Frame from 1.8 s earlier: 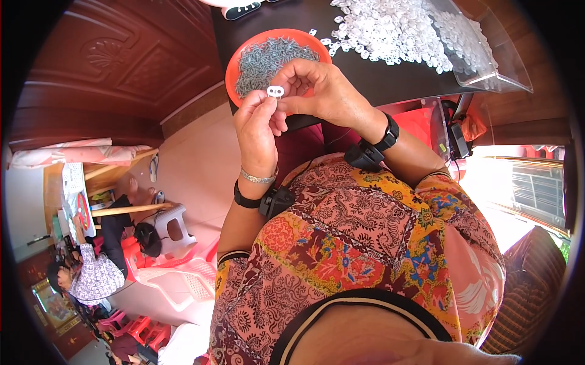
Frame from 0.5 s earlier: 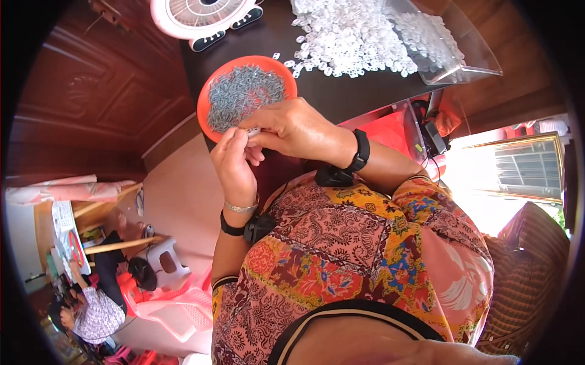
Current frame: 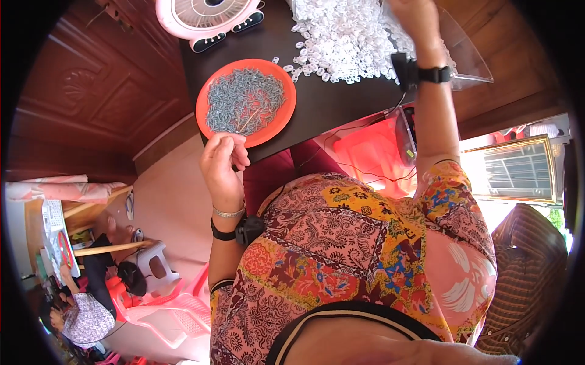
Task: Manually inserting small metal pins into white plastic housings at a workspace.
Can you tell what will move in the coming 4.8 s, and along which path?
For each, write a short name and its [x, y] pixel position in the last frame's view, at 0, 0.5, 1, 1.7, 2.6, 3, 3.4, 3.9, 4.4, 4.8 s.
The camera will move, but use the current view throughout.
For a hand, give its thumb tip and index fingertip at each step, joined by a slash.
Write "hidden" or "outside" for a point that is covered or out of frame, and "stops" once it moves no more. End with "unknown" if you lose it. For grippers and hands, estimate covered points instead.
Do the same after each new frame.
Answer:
white plastic housing: hidden hidden [295, 44] [247, 136] [244, 136] [246, 122] [248, 121] [249, 124] [244, 127] [240, 131]
small metal pin: hidden hidden hidden hidden hidden [249, 95] [245, 114] [248, 119] [244, 124] hidden
left hand: [226, 138]/[242, 141] [224, 142]/[239, 146] [230, 137]/[244, 140] [246, 138]/[257, 143] [241, 136]/[251, 142] [242, 124]/[254, 131] [246, 122]/[255, 129] [248, 124]/[255, 133] [245, 127]/[253, 132] [235, 132]/[246, 137]
right hand: outside [302, 55]/[300, 53] [298, 46]/[302, 42] [258, 138]/[256, 130] [257, 91]/[261, 88] [252, 97]/[255, 105] [250, 108]/[249, 115] [251, 114]/[252, 121] [248, 119]/[249, 123] [291, 59]/[287, 53]

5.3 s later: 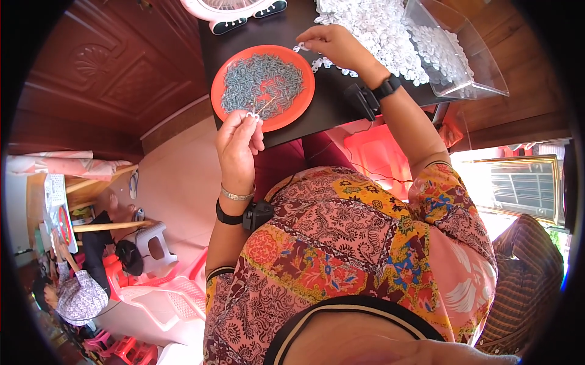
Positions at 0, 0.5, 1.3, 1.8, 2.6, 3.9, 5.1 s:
white plastic housing: [253, 116] [260, 111] [257, 117] [260, 117] [258, 123] [255, 121] [265, 127]
white plastic housing cover: [303, 46] [265, 99] [259, 105] [256, 112] [258, 116] [259, 114] [267, 120]
right hand: [306, 45]/[301, 44] [272, 91]/[263, 91] [266, 99]/[258, 96] [264, 109]/[258, 106] [266, 126]/[258, 112] [265, 115]/[258, 109] [269, 135]/[264, 118]

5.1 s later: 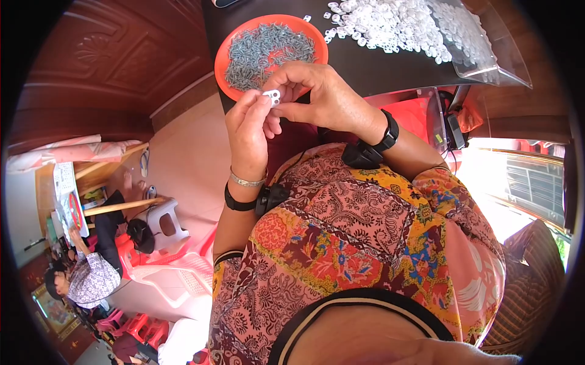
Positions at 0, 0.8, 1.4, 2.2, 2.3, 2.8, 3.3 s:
white plastic housing: [307, 18] [307, 18] [307, 18] [305, 20] [305, 21] [302, 67] [287, 116]
left hand: [265, 96]/[274, 103] [264, 96]/[273, 115] [261, 101]/[273, 109] [253, 107]/[268, 114] [254, 107]/[268, 114] [276, 102]/[289, 106] [274, 111]/[288, 113]
right hand: [277, 110]/[271, 92] [279, 111]/[274, 98] [347, 31]/[346, 17] [309, 20]/[302, 14] [309, 22]/[304, 16] [306, 61]/[304, 59] [289, 109]/[286, 106]

